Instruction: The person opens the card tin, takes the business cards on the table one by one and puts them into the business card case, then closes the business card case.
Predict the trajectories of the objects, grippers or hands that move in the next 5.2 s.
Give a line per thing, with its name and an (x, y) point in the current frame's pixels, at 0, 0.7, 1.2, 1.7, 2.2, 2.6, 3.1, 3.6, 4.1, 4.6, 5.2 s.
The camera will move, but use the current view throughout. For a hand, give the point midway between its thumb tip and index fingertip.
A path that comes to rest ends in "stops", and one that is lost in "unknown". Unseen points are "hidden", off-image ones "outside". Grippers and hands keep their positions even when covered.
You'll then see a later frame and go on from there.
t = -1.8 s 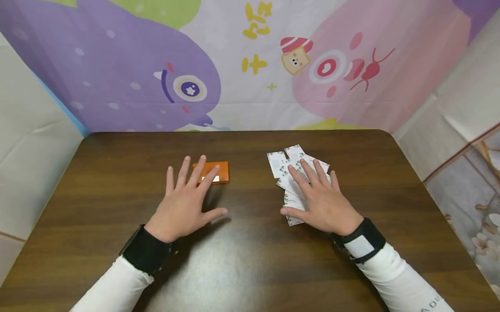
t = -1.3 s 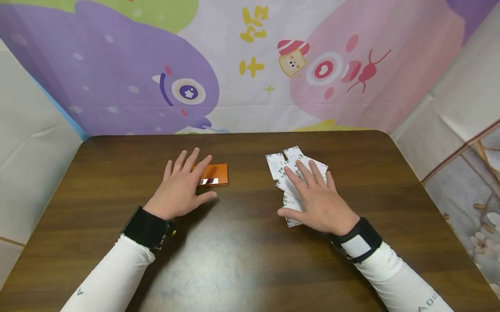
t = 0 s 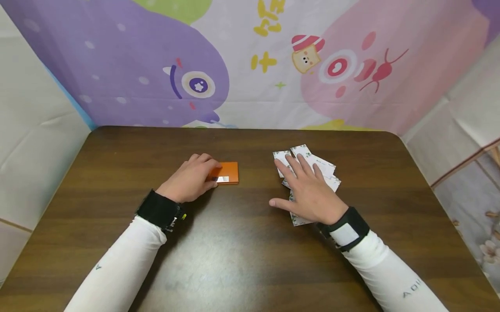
orange business card case: (221, 173) (235, 183) (245, 191) (247, 196) (247, 199) (247, 202) (244, 205) (244, 199) (244, 195) stops
left hand: (219, 175) (231, 186) (238, 194) (240, 199) (241, 200) (240, 201) (236, 195) (232, 183) (227, 183) (230, 194) (230, 197)

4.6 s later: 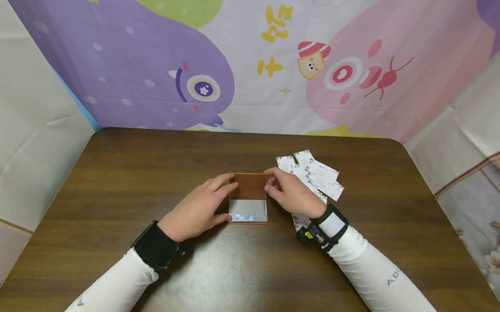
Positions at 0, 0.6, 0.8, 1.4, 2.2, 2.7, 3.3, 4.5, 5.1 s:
white floral business card: (323, 171) (323, 171) (323, 171) (323, 171) (323, 171) (324, 170) (321, 170) (282, 168) (259, 179)
right hand: (261, 179) (261, 177) (262, 178) (276, 176) (321, 172) (325, 172) (330, 165) (293, 163) (271, 170)

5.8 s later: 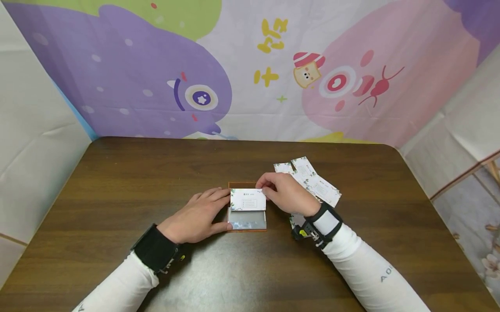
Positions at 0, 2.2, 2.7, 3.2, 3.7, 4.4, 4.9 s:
white floral business card: (248, 200) (246, 216) stops
right hand: (257, 187) (254, 206) (264, 200) (284, 192) (302, 188) (320, 186) (323, 189)

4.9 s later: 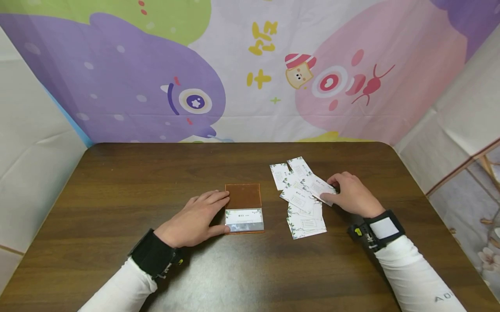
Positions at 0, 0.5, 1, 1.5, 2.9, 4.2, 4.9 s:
white floral business card: (320, 189) (319, 188) (313, 185) (305, 182) (255, 189) (243, 215) (243, 218)
right hand: (319, 189) (322, 185) (321, 179) (313, 176) (266, 181) (252, 201) (250, 206)

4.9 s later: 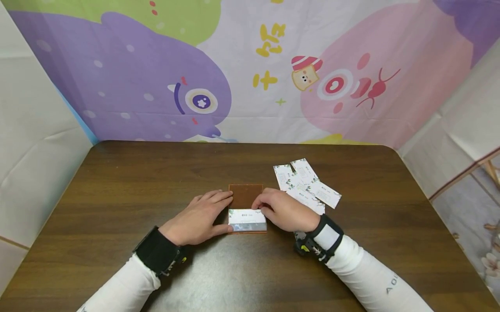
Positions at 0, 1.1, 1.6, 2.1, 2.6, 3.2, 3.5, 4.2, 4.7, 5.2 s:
white floral business card: (325, 193) (325, 193) (325, 193) (324, 192) (323, 191) (324, 191) (325, 191) (325, 191) (319, 185) (307, 181)
right hand: (254, 206) (269, 200) (286, 196) (302, 192) (317, 191) (322, 195) (324, 195) (329, 187) (327, 181) (316, 177)

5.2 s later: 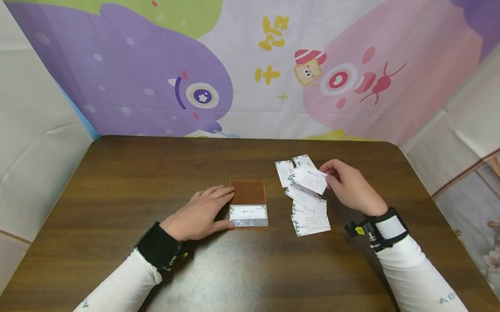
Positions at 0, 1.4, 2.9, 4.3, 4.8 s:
white floral business card: (309, 179) (259, 190) (248, 212) stops
right hand: (318, 174) (267, 180) (256, 199) (260, 201) (273, 199)

